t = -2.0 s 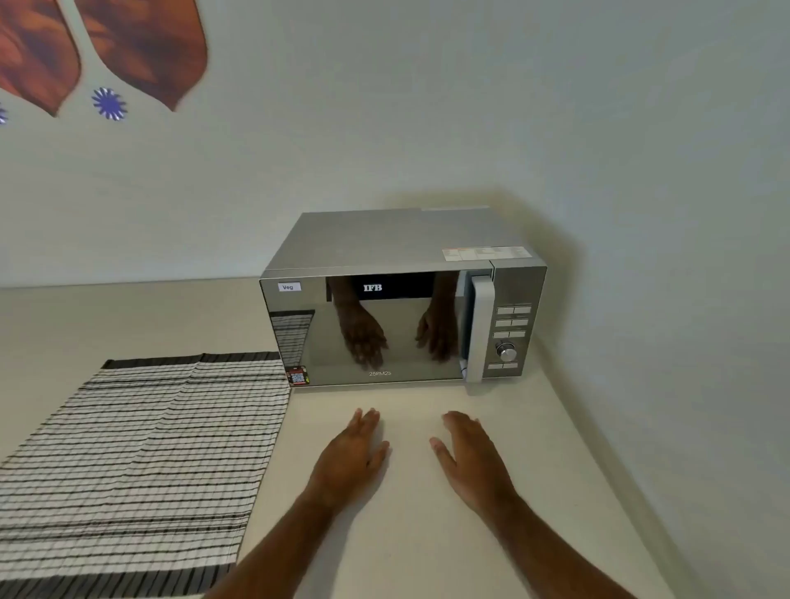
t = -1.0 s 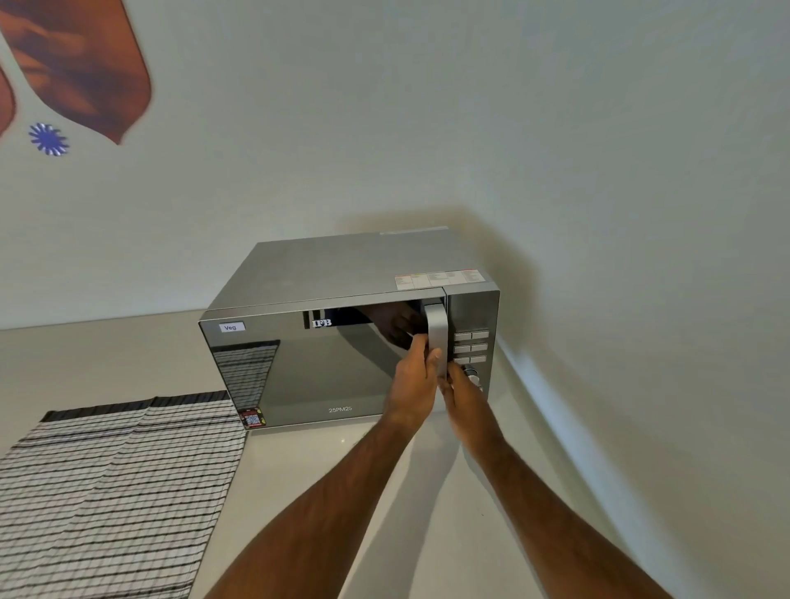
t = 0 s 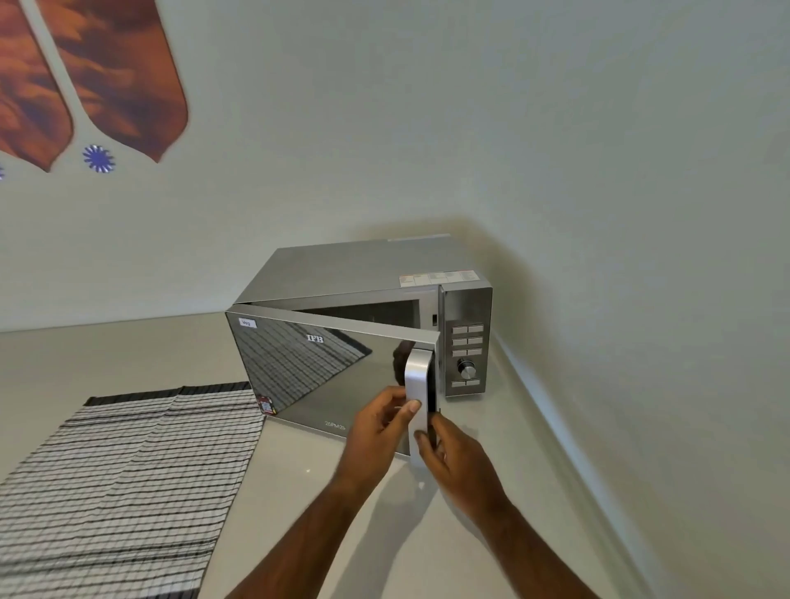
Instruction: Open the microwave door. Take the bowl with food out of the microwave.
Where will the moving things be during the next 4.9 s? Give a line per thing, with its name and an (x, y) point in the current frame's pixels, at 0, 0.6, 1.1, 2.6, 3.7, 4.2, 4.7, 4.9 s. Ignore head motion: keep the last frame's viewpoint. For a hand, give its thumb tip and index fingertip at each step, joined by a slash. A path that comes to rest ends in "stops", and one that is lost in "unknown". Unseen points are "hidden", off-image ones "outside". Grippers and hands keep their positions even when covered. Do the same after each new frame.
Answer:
mirrored microwave door: (331, 377) (305, 401) (252, 443) (187, 454) stops
glass bowl with orange food: hidden (352, 337) (352, 337) (352, 337) (351, 336) (351, 337) (358, 377) (359, 412)
left hand: (413, 402)/(419, 396) (346, 460)/(358, 459) (158, 536)/(217, 523) (352, 367)/(336, 363) (336, 325)/(334, 330) (326, 335)/(333, 342) (329, 381)/(334, 377) (326, 412)/(330, 401)
right hand: (415, 435)/(418, 429) (426, 477)/(432, 507) (405, 478)/(407, 491) (374, 409)/(377, 384) (359, 319)/(366, 328) (371, 332)/(366, 335) (384, 377)/(381, 369) (388, 411)/(386, 401)

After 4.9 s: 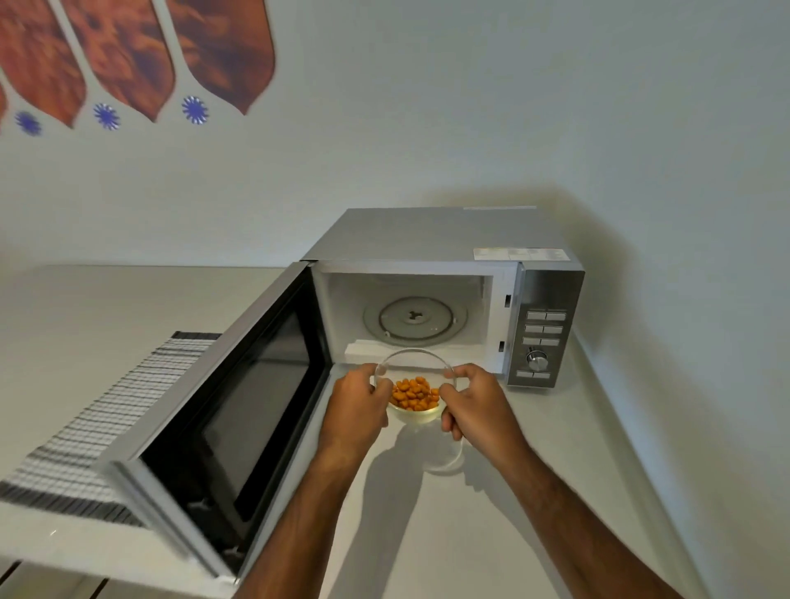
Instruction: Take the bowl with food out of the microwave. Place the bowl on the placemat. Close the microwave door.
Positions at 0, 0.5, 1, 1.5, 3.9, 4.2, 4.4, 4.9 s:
mirrored microwave door: (244, 408) (244, 408) (244, 408) (244, 408) (370, 376) (393, 361) (396, 350) (405, 330)
glass bowl with orange food: (415, 388) (360, 533) outside outside (138, 457) stops
left hand: (380, 381)/(385, 370) (312, 514)/(324, 487) outside/(185, 565) (28, 573)/(59, 546) (383, 453)/(390, 446) (451, 409)/(460, 402) (481, 382)/(484, 379) (506, 333)/(503, 333)
right hand: (445, 391)/(444, 380) (395, 506)/(406, 513) outside outside unknown

